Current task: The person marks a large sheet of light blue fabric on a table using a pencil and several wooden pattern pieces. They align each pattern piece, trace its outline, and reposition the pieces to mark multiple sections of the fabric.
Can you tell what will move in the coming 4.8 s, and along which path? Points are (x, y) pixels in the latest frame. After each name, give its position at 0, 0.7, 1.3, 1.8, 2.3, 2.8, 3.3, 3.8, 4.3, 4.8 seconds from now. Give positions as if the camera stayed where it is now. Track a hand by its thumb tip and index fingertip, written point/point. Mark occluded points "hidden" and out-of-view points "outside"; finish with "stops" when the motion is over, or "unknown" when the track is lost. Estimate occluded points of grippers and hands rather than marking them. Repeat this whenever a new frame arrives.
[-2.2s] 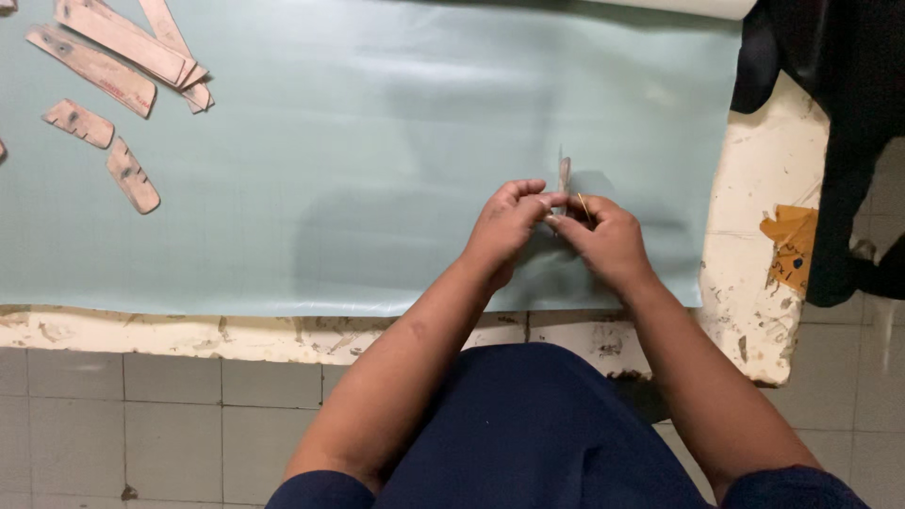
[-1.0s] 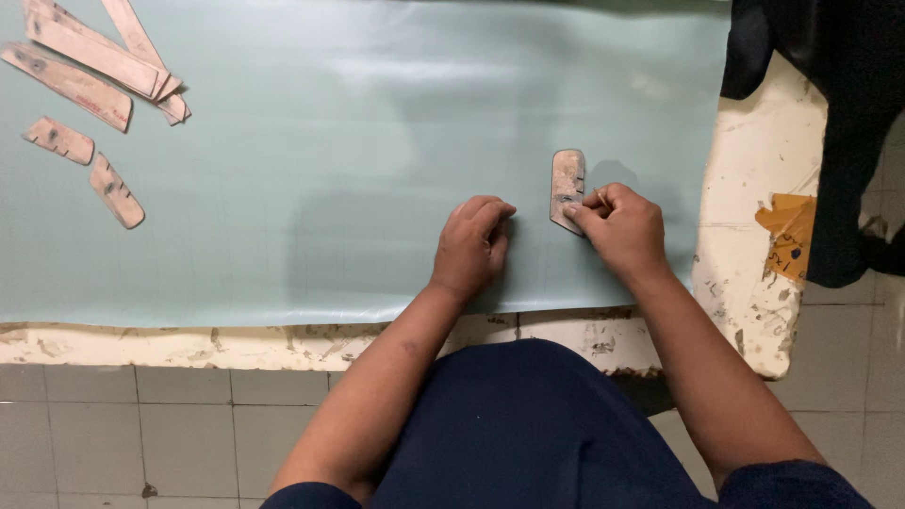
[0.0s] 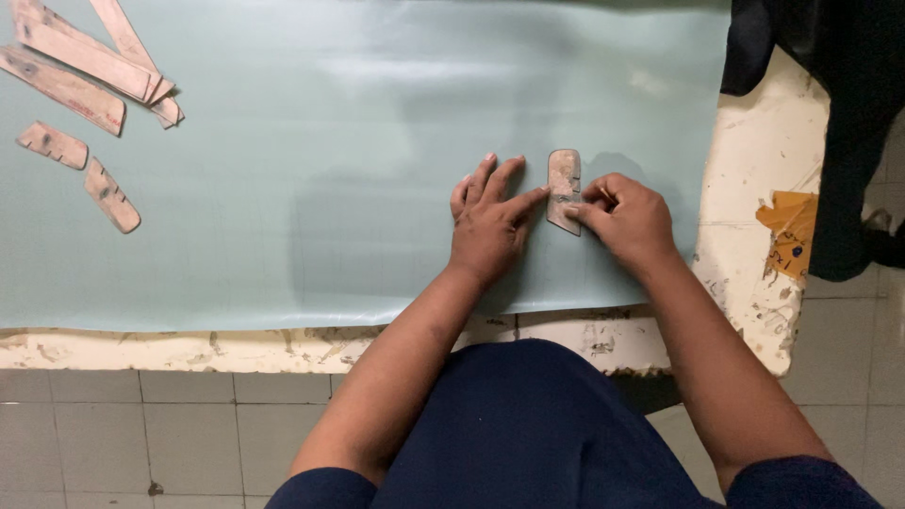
thin yellow pencil: (605, 198) (595, 182) (584, 165) (577, 158) (571, 152) (577, 142) (642, 155) (468, 341) (617, 171) (613, 177)
left hand: (528, 217)/(547, 193) (523, 221)/(543, 193) (561, 264)/(559, 224) (563, 260)/(553, 214) (560, 262)/(563, 240) (558, 250)/(560, 235) (557, 250)/(565, 226) (560, 255)/(566, 223) (554, 251)/(561, 232) (553, 250)/(562, 228)
right hand: (570, 211)/(589, 190) (570, 214)/(583, 161) (577, 174)/(573, 172) (545, 195)/(551, 195) (554, 159)/(560, 156) (569, 146)/(571, 141) (639, 146)/(617, 145) (467, 336)/(442, 313) (615, 172)/(608, 165) (609, 177)/(604, 167)

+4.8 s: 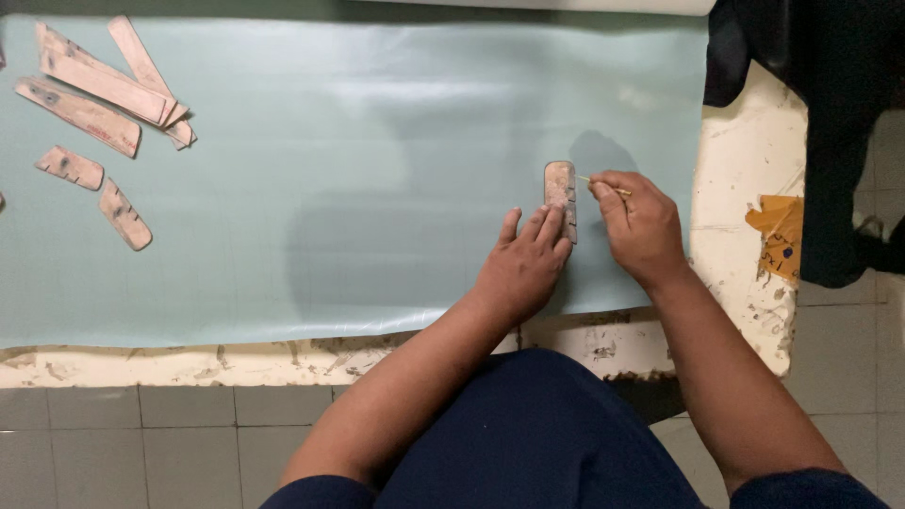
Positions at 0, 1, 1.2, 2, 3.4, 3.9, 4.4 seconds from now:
small notched wooden pattern piece: (560, 199) (559, 200) (559, 199) (561, 200) (558, 199) (590, 197) (603, 193)
thin yellow pencil: (607, 185) (597, 205) (601, 214) (599, 250) (587, 225) (617, 213) (645, 203)
left hand: (552, 258)/(559, 237) (551, 257)/(560, 238) (547, 254)/(558, 237) (522, 231)/(551, 229) (543, 220)/(538, 201) (563, 234)/(567, 220) (531, 278)/(556, 256)
right hand: (603, 185)/(598, 177) (588, 206)/(585, 198) (595, 215)/(592, 208) (590, 251)/(588, 243) (572, 223)/(574, 195) (607, 210)/(608, 205) (613, 211)/(625, 209)

